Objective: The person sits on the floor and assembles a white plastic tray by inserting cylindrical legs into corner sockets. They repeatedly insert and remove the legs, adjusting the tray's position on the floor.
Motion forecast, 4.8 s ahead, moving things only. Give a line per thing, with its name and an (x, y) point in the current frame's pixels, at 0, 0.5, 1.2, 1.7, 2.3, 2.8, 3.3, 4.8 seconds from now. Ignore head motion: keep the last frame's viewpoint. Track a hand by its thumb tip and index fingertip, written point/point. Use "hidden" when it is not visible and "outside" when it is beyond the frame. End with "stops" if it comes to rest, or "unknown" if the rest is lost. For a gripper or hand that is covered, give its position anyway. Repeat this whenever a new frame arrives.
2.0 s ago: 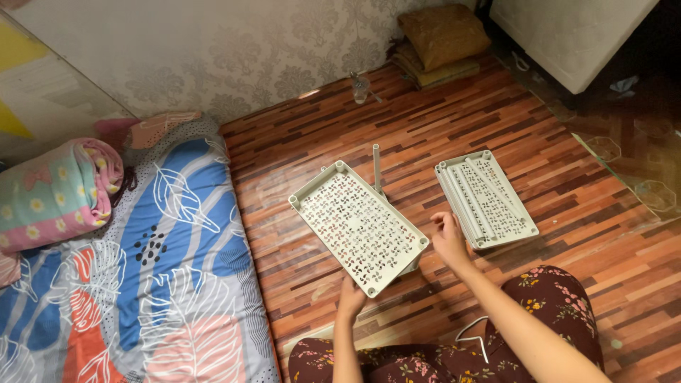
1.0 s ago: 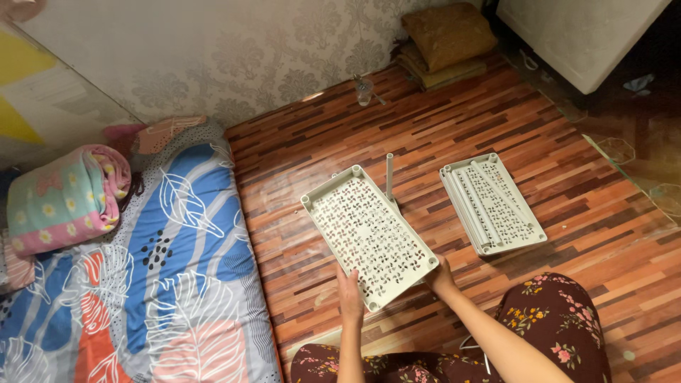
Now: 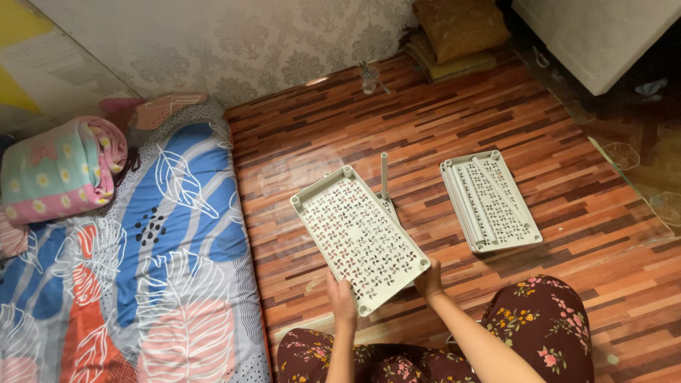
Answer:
white perforated plastic tray: (360, 239) (358, 237) (360, 239) (367, 234) (363, 234) (363, 235) (360, 237) (372, 225)
left hand: (348, 279)/(338, 257) (341, 277)/(334, 254) (336, 275)/(334, 253) (354, 272)/(346, 251) (344, 271)/(338, 251) (346, 273)/(341, 254) (342, 258)/(338, 255) (380, 289)/(358, 261)
right hand: (411, 261)/(409, 264) (408, 266)/(405, 267) (407, 272)/(405, 272) (420, 250)/(415, 250) (411, 257)/(409, 262) (415, 253)/(412, 255) (412, 256)/(409, 257) (416, 236)/(410, 235)

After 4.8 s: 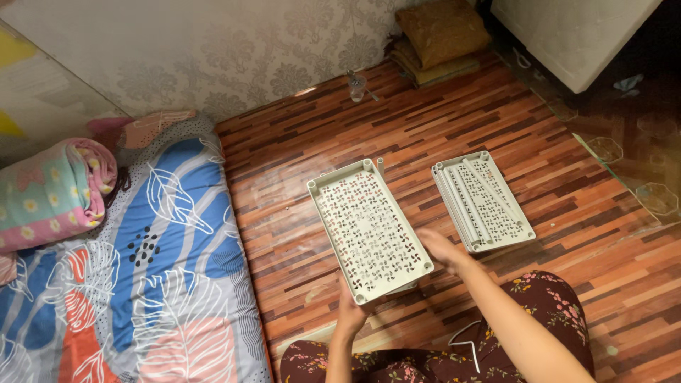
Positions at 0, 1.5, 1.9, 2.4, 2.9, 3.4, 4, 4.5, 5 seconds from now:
white perforated plastic tray: (369, 230) (374, 212) (353, 231) (364, 224) (345, 252) (359, 210) (420, 196) (466, 178) (504, 196)
white perforated tray with legs: hidden hidden (394, 213) (408, 214) (405, 217) (416, 217) (368, 246) (389, 220) (391, 216)
left hand: (381, 293)/(357, 267) (424, 268)/(417, 265) (423, 269)/(415, 260) (422, 268)/(412, 255) (411, 266)/(398, 249) (407, 264)/(400, 249) (390, 261)/(391, 268) (390, 249)/(392, 266) (387, 248)/(393, 266)
right hand: (413, 239)/(406, 238) (405, 227)/(407, 225) (389, 232)/(390, 228) (399, 229)/(398, 226) (380, 237)/(375, 233) (392, 226)/(392, 223) (428, 229)/(430, 226) (485, 207)/(486, 205) (537, 205)/(531, 203)

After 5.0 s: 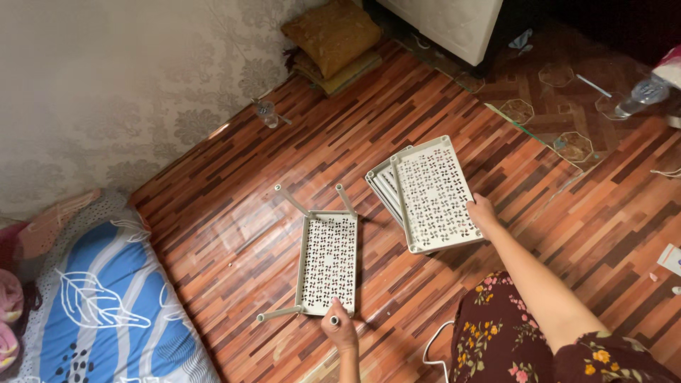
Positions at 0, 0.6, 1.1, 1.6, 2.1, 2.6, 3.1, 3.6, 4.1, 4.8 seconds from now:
white perforated plastic tray: (437, 195) (427, 201) stops
white perforated tray with legs: (329, 262) (332, 256) (329, 258) (325, 273) (331, 277) (326, 273) (317, 271) (313, 274) (320, 274) (304, 246)
white cylindrical plastic leg: (336, 319) (332, 320) (333, 320) (348, 323) (377, 295) (385, 277) (382, 273) (386, 274) (387, 280) (357, 258)
white cylindrical plastic leg: (280, 313) (274, 320) (277, 321) (286, 319) (318, 316) (332, 311) (338, 306) (339, 315) (336, 316) (310, 298)
left hand: (334, 300)/(346, 317) (329, 300)/(342, 318) (331, 301)/(344, 317) (348, 305)/(352, 317) (313, 323)/(281, 322) (325, 297)/(330, 314) (325, 294)/(332, 313) (326, 304)/(332, 321) (323, 301)/(330, 318) (347, 308)/(339, 303)
right hand: (468, 201)/(463, 199) (459, 194)/(453, 183) (436, 207)/(433, 187) (368, 323)/(351, 297) (370, 294)/(370, 287) (374, 258)/(380, 276) (374, 258)/(379, 275) (378, 258)/(377, 272) (375, 261)/(381, 279) (343, 245)/(352, 262)

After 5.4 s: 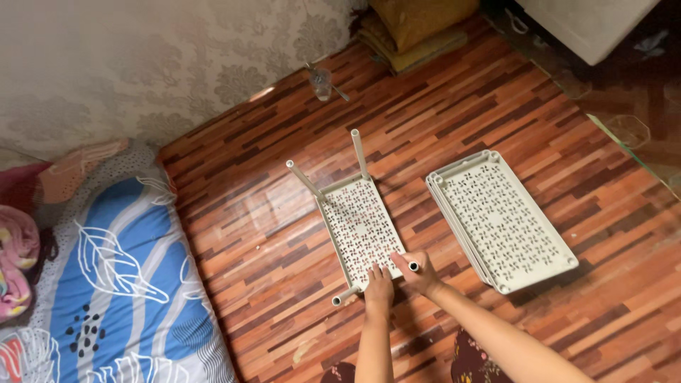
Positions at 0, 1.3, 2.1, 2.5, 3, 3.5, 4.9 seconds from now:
left hand: (388, 278)/(384, 262) (386, 289)/(385, 261) (387, 301)/(384, 267) (385, 290)/(385, 262) (389, 304)/(387, 264) (387, 294)/(386, 264) (387, 299)/(387, 264)
right hand: (394, 253)/(406, 268) (397, 258)/(411, 268) (404, 249)/(411, 270) (398, 254)/(409, 264) (403, 263)/(407, 260) (410, 269)/(410, 261) (393, 258)/(409, 271)

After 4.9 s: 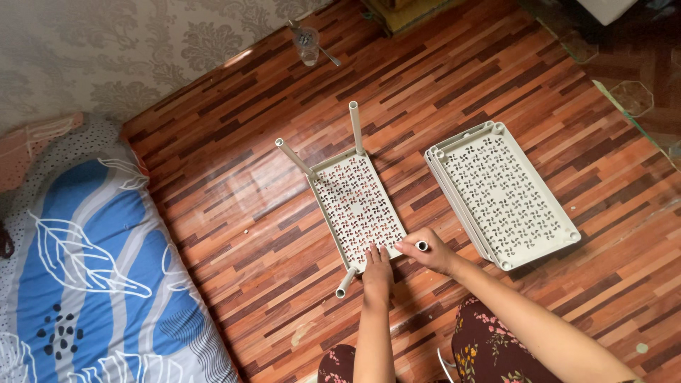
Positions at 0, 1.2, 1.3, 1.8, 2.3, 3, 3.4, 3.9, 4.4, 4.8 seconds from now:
white cylindrical plastic leg: (417, 246) (419, 245) (416, 245) (419, 243) (413, 261) (499, 213) (496, 205) (463, 210) (470, 209) (470, 209)
white cylindrical plastic leg: (346, 282) (346, 282) (346, 282) (346, 282) (346, 282) (346, 282) (346, 282) (346, 282) (331, 291) (340, 298)
left hand: (385, 283)/(385, 248) (387, 286)/(385, 249) (387, 288)/(385, 250) (389, 293)/(385, 252) (388, 289)/(385, 250) (386, 289)/(384, 253) (386, 288)/(383, 253) (401, 274)/(403, 249) (318, 285)/(320, 275) (310, 288)/(310, 273)
right hand: (398, 248)/(416, 260) (406, 257)/(412, 256) (405, 254)/(409, 249) (410, 247)/(418, 244) (410, 262)/(407, 255) (479, 190)/(489, 189) (474, 178)/(482, 166) (464, 219)/(460, 207) (336, 315)/(324, 277) (338, 307)/(331, 297)

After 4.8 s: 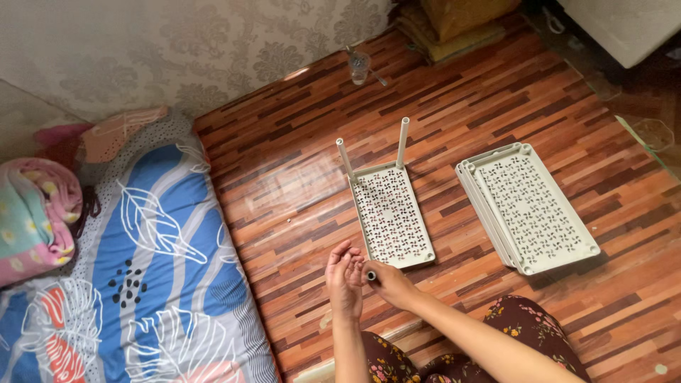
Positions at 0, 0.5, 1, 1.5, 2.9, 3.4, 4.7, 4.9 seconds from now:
white perforated tray with legs: (390, 217) (411, 223) (410, 223) (404, 244) (400, 242) stops
white cylindrical plastic leg: (371, 274) (462, 275) (474, 262) (481, 241) (473, 232) (474, 238) (469, 233) (472, 233)
left hand: (351, 255)/(351, 244) (398, 286)/(400, 271) (412, 281)/(412, 253) (411, 274)/(411, 268) (408, 291)/(409, 262) (405, 293)/(407, 263) stops
right hand: (370, 281)/(364, 272) (447, 280)/(451, 281) (468, 266)/(472, 265) (477, 223)/(474, 230) (460, 218)/(462, 235) (456, 228)/(464, 241) (460, 217)/(460, 232) (461, 216)/(467, 233)

